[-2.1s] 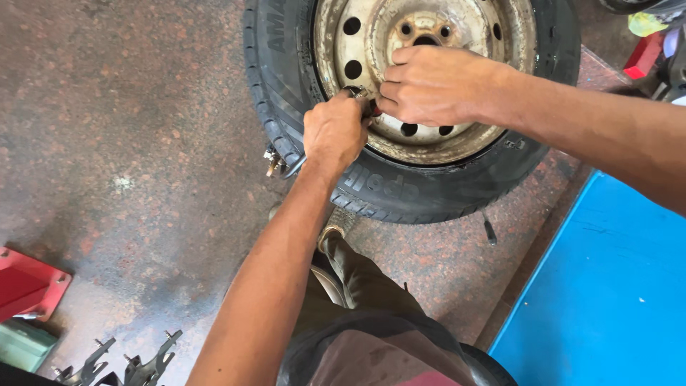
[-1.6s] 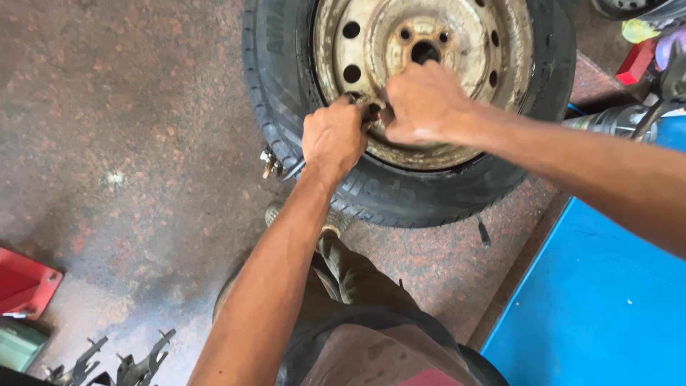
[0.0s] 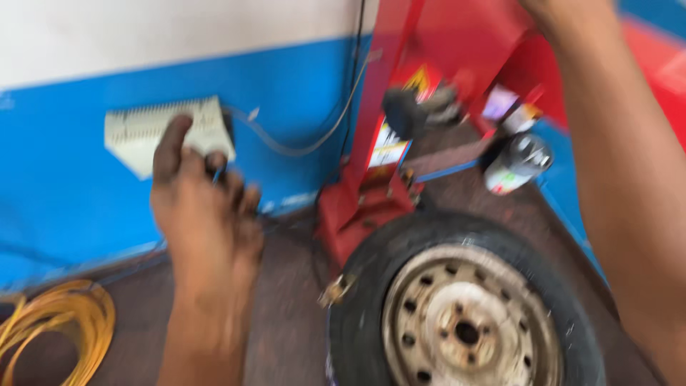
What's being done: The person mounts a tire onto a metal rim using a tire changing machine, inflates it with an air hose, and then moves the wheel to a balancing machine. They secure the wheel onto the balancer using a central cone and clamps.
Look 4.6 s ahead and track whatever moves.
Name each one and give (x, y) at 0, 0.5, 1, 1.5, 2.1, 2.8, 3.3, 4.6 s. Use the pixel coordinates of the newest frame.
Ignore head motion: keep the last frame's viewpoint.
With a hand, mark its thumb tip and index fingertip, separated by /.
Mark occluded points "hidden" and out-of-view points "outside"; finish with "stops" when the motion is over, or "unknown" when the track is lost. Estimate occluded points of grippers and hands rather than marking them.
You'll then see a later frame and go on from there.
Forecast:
black tire on steel rim: (463, 327) (463, 327) (463, 327) (463, 327) (454, 337) (417, 312) (423, 310) (456, 347)
tire inflator gauge with black hose: (336, 291) (331, 269) (317, 78) (359, 63) hidden hidden hidden hidden
left hand: (194, 152)/(186, 118) (0, 45)/outside (326, 87)/(297, 53) (352, 79)/(352, 61) (388, 259)/(389, 248) (477, 341)/(450, 313) (485, 335)/(453, 312) (458, 361)/(448, 367)

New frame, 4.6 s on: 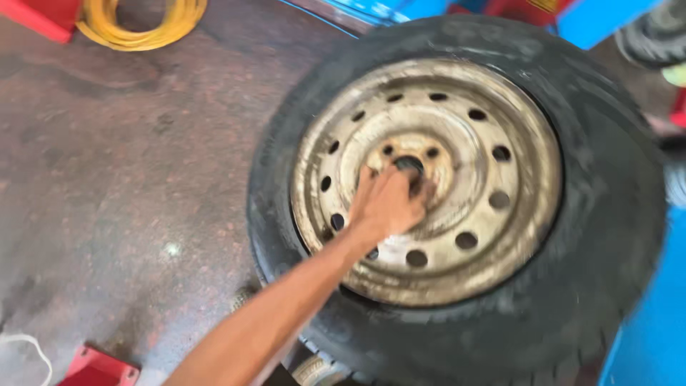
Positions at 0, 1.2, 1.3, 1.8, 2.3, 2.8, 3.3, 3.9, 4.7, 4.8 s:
black tire on steel rim: (439, 193) (127, 205) (123, 207) (1, 217) outside outside outside outside outside outside
purple tire label: (369, 47) (369, 47) (369, 47) (369, 47) (369, 47) outside outside outside hidden hidden
left hand: (436, 177)/(418, 187) (182, 246)/(148, 254) (186, 248)/(160, 258) outside outside outside outside outside outside outside
right hand: (520, 307)/(495, 292) (131, 189)/(151, 161) (116, 183)/(132, 157) (52, 206)/(58, 173) outside outside outside outside outside outside

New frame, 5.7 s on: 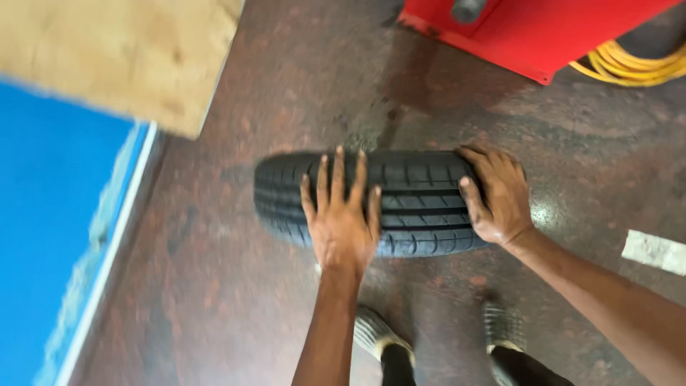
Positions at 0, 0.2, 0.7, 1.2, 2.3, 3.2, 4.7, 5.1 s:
black tire on steel rim: (375, 204) (380, 176) (378, 204) (409, 232) outside outside outside outside
metal centering cone: hidden hidden hidden hidden hidden hidden (476, 58) (466, 39)
left hand: (379, 183)/(360, 144) (445, 146)/(413, 120) (416, 146)/(390, 152) (400, 143)/(372, 168) outside outside outside outside
right hand: (465, 178)/(463, 151) (514, 134)/(536, 137) (443, 242)/(414, 218) (393, 332)/(373, 291) outside unknown

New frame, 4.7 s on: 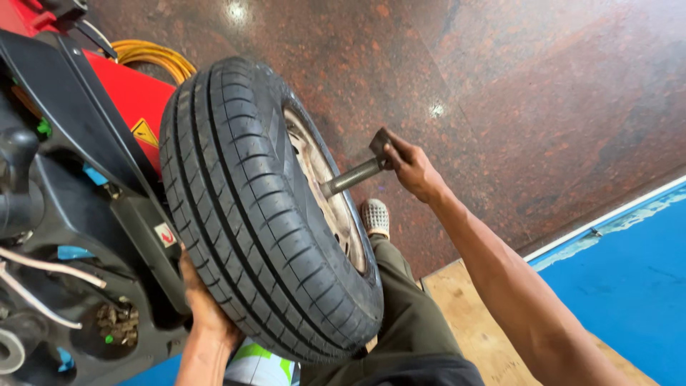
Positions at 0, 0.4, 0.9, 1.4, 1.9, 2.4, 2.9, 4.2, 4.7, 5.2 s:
black tire on steel rim: (270, 209) (265, 208) (271, 208) (271, 214) (233, 211) (240, 210) (255, 214) (230, 209) (226, 200) (224, 198)
metal centering cone: (382, 148) (380, 159) hidden hidden hidden (323, 191) (323, 191) hidden hidden hidden
black wing nut clamp: (13, 209) (13, 209) (13, 209) (13, 209) (5, 190) (401, 117) (342, 180) (352, 179) (343, 177) (340, 176)
left hand: (180, 251)/(228, 229) (178, 257)/(221, 237) (194, 253)/(236, 231) (186, 250)/(227, 227) (314, 226)/(181, 248) (300, 214)/(166, 234) (291, 212)/(162, 240) (296, 221)/(159, 248) (297, 220)/(161, 249) (302, 225)/(175, 259)
right hand: (388, 150)/(385, 135) (385, 164)/(385, 145) (332, 192)/(330, 178) (311, 125)/(318, 118) (78, 149)/(4, 142) (404, 153)/(415, 140) (342, 214)/(356, 199) (315, 126)/(335, 140) (310, 118)/(329, 129) (321, 123)/(343, 134)

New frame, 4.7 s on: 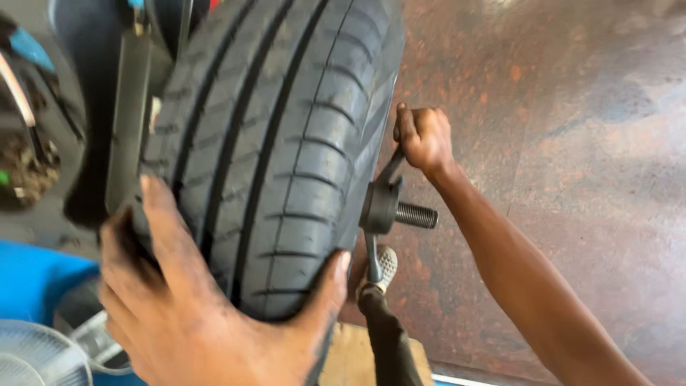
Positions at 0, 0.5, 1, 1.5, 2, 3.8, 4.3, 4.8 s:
black tire on steel rim: (273, 172) (272, 164) (274, 209) (284, 196) (313, 186) hidden (210, 270) (221, 260)
wheel weight pliers with pale handles: (13, 88) (13, 88) (13, 88) (13, 88) (13, 88) outside (187, 311) (228, 320)
left hand: (332, 255)/(140, 176) (332, 262)/(149, 201) (340, 240)/(164, 175) (321, 385)/(226, 334) (311, 315)/(133, 255) outside (176, 304)/(187, 296) (218, 307)/(224, 310)
right hand: (397, 127)/(402, 151) (402, 140)/(411, 166) (365, 269)/(377, 282) (372, 216)/(366, 225) (361, 218)/(354, 214) unknown

